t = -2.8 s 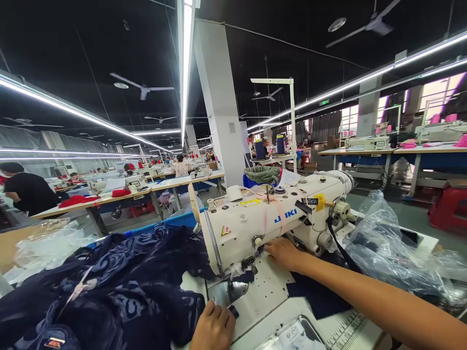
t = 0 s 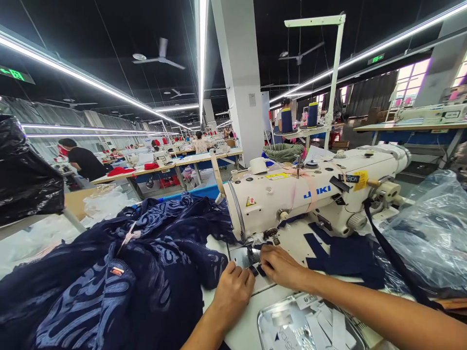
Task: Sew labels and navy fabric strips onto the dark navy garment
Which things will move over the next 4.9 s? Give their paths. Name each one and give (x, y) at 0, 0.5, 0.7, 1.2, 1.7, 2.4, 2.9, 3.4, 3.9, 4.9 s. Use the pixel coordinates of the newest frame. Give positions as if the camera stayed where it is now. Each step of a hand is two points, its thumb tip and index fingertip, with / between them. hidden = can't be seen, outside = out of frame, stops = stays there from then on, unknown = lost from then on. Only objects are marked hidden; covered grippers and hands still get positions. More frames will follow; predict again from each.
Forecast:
dark navy patterned garment: (135, 272) (139, 268) (137, 269) (139, 272) (137, 268) (140, 270) (140, 269) (144, 263) (140, 263) (141, 260)
navy fabric strip: (261, 269) (259, 272) (259, 272) (260, 277) (256, 263) (257, 261) (256, 256) (255, 255) (247, 257) (246, 253)
left hand: (248, 274)/(250, 280) (252, 276)/(254, 281) (253, 277)/(253, 282) (253, 279)/(252, 287) (252, 279)/(259, 285) (254, 275)/(261, 276) (253, 268)/(261, 271) (252, 272)/(259, 269) (235, 266)/(245, 255) (237, 276)/(254, 265)
right hand: (264, 265)/(265, 272) (263, 266)/(264, 273) (263, 267)/(263, 274) (268, 284)/(261, 285) (269, 264)/(258, 267) (269, 259)/(255, 259) (267, 253)/(255, 255) (265, 255)/(254, 252) (261, 271)/(253, 265) (266, 264)/(257, 267)

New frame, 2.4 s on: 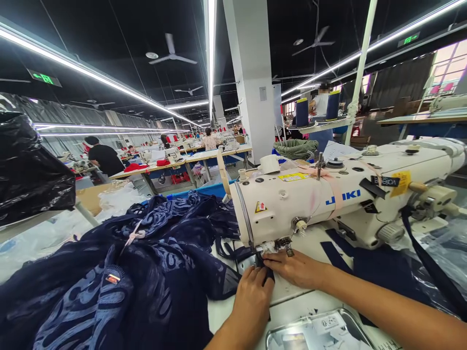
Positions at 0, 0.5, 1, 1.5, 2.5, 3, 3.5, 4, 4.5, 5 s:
dark navy patterned garment: (142, 272) (143, 271) (146, 266) (142, 266) (143, 262) (148, 258) (147, 260) (142, 260) (142, 259) (142, 266)
navy fabric strip: (266, 268) (265, 264) (264, 262) (255, 264) (254, 259) (254, 257) (258, 262) (262, 262) stops
left hand: (262, 285)/(271, 287) (261, 277)/(271, 282) (261, 282)/(268, 279) (242, 273)/(253, 261) (244, 285)/(263, 273) (241, 282)/(262, 270) (242, 272)/(258, 261) (244, 265)/(252, 254) (244, 263)/(252, 255) (248, 260)/(252, 256)
right hand: (279, 268)/(264, 265) (278, 261)/(264, 262) (275, 263)/(263, 259) (270, 281)/(262, 273) (276, 274)/(266, 276) (273, 275)/(263, 272) (271, 270)/(261, 259) (282, 278)/(275, 267) (285, 275)/(281, 278) (281, 278)/(275, 279)

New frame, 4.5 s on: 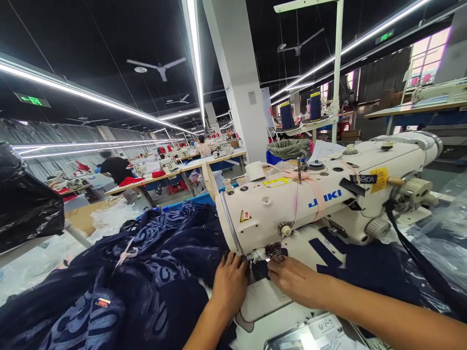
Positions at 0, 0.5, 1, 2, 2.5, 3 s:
dark navy patterned garment: (135, 280) (135, 287) (138, 289) (124, 333) (103, 334) (90, 347)
navy fabric strip: (258, 270) (258, 270) (257, 269) outside hidden hidden
left hand: (241, 272)/(249, 263) (244, 268)/(248, 264) (244, 265)/(247, 264) (187, 310)/(203, 291) outside outside
right hand: (282, 280)/(278, 284) (277, 284)/(272, 286) (279, 275)/(272, 279) (285, 274)/(277, 276) (204, 321)/(200, 288) (200, 266)/(202, 249)

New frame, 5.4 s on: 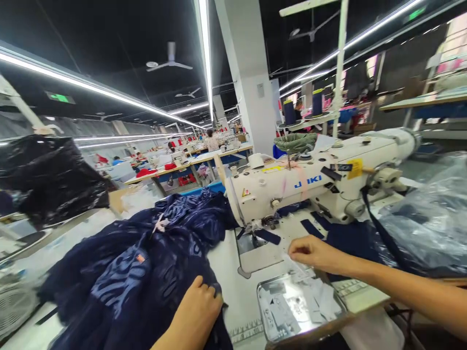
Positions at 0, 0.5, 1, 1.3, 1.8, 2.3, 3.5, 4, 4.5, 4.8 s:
dark navy patterned garment: (153, 272) (157, 261) (160, 251) (162, 246) (156, 247) (154, 246) (172, 226) (172, 229) (169, 241) (168, 243)
white printed label: (289, 261) (290, 245) (282, 241) (286, 243) (253, 262) (249, 257) hidden hidden hidden hidden
right hand: (293, 259)/(295, 268) (288, 237)/(285, 241) (280, 235)/(280, 236) (289, 237)/(290, 240) (259, 253)/(259, 254) (251, 249)/(253, 252) (289, 216)/(286, 215) (291, 214)/(288, 212) (284, 248)/(268, 243) (287, 245)/(280, 241)

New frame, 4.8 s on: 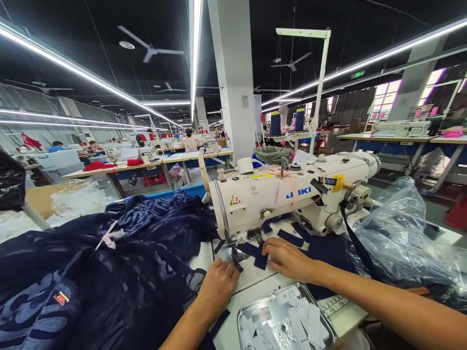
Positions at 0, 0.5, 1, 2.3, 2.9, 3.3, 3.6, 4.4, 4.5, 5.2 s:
dark navy patterned garment: (117, 267) (114, 275) (119, 268) (123, 252) (127, 255) (127, 254) (115, 271) (112, 274) (108, 277) (107, 275)
navy fabric strip: (261, 258) (260, 264) (263, 252) (264, 227) (273, 259) (271, 268) (254, 266) (243, 268) stops
right hand: (271, 261)/(263, 258) (260, 268)/(259, 266) (267, 256)/(265, 263) (266, 234)/(265, 228) (277, 257)/(275, 256) (276, 264)/(273, 263) (260, 267)/(252, 272) (252, 270)/(250, 279) (251, 266)/(250, 272) (246, 263)/(244, 267)

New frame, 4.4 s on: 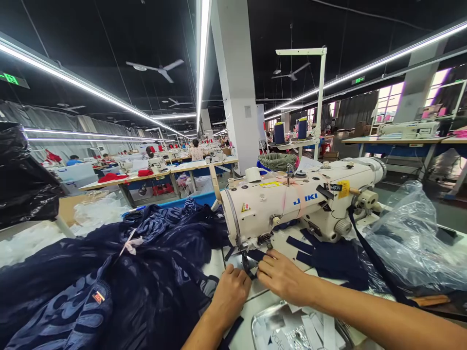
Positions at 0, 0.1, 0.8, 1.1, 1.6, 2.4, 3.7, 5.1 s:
navy fabric strip: (255, 273) (253, 271) (254, 272) (252, 274) (251, 275) (250, 269) (249, 262) (246, 260)
left hand: (243, 280)/(244, 289) (243, 281)/(244, 289) (243, 279)/(244, 290) (243, 278)/(247, 280) (244, 279)/(249, 277) (244, 292)/(249, 295) (247, 270)/(254, 273) (234, 287)/(249, 269)
right hand: (264, 275)/(262, 285) (263, 272)/(262, 278) (258, 269)/(256, 273) (256, 268)/(256, 276) (255, 268)/(254, 274) (261, 280)/(253, 280) (263, 261)/(248, 261) (256, 278)/(248, 267)

